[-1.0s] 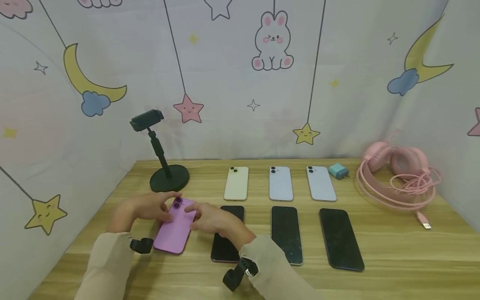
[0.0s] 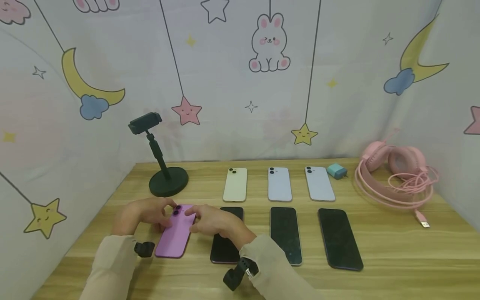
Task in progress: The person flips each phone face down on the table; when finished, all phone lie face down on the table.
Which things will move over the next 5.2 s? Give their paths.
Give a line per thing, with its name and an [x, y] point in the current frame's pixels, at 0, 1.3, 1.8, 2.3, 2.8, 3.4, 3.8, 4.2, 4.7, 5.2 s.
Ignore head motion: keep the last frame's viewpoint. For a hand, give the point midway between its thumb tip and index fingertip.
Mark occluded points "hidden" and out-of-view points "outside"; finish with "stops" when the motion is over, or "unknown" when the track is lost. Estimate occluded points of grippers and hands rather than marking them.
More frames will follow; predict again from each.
pink phone: [227, 235] [227, 235] [227, 235] [227, 235] [227, 235] [228, 235] [228, 234] [230, 231] [236, 227] [233, 226]
left hand: [171, 216] [194, 209] [209, 209] [217, 211] [222, 213] [226, 214] [227, 209] [230, 209] [234, 205] [235, 201]
right hand: [184, 221] [204, 211] [224, 209] [234, 207] [237, 206] [238, 208] [238, 207] [238, 203] [237, 196] [236, 195]

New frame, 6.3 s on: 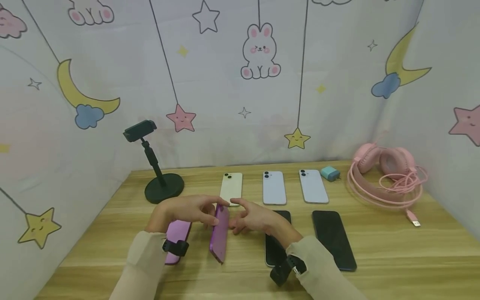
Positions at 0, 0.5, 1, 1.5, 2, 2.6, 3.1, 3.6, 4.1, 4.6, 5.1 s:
left hand: [220, 214] [215, 215] [217, 220] [215, 226] [215, 229] [217, 228] [217, 228] [218, 227] [220, 226] [232, 223] [245, 221]
right hand: [229, 211] [229, 212] [232, 210] [232, 210] [234, 210] [234, 209] [234, 211] [234, 210] [238, 208] [247, 205] [261, 204]

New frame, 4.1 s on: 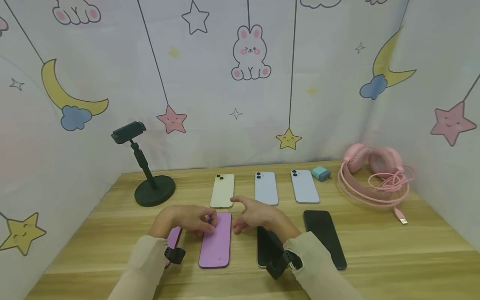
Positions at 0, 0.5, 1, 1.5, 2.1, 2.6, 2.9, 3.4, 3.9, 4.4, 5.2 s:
left hand: [211, 228] [223, 225] [236, 222] [242, 224] [249, 227] [250, 226] [256, 225] [259, 224] [262, 219] [269, 208] [270, 205]
right hand: [230, 209] [239, 206] [253, 205] [259, 208] [267, 212] [272, 212] [274, 213] [272, 214] [271, 205] [267, 198] [266, 197]

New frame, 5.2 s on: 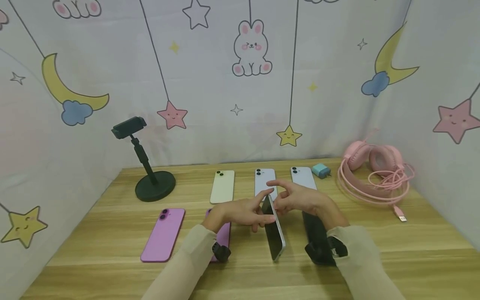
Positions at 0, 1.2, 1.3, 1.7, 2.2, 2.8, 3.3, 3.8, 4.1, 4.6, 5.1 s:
white phone: [274, 227] [265, 229] [264, 229] [262, 231] [266, 232] [268, 233] stops
left hand: [270, 201] [264, 206] [263, 207] [257, 215] [257, 221] [257, 224] [257, 225] [256, 223] [257, 219] [258, 218] [262, 223]
right hand: [266, 194] [259, 200] [260, 201] [263, 204] [267, 203] [271, 203] [271, 203] [271, 205] [271, 206] [272, 208] [280, 204]

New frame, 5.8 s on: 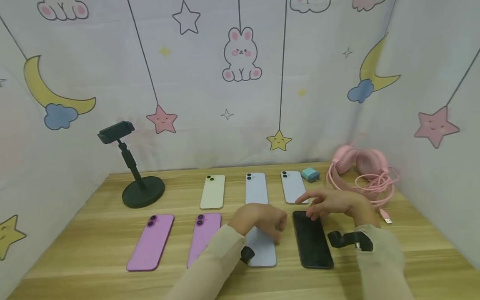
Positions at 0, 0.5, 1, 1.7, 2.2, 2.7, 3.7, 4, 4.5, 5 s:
blue phone: [313, 239] [313, 239] [313, 239] [314, 238] [314, 234] [311, 231] [305, 232] stops
left hand: [275, 233] [286, 237] [296, 237] [298, 237] [306, 221] [310, 217] [304, 223] [299, 225] [297, 226] [297, 229]
right hand: [297, 205] [307, 209] [314, 216] [313, 214] [312, 204] [309, 202] [308, 208] stops

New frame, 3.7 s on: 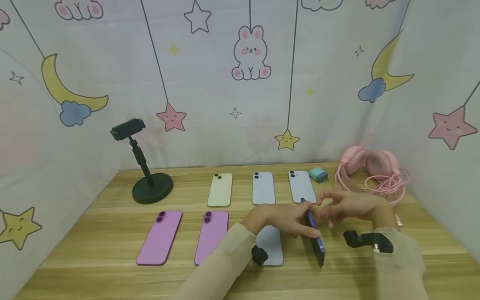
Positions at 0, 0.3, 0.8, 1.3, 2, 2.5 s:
left hand: [311, 223] [307, 225] [305, 226] [305, 229] [307, 233] [308, 234]

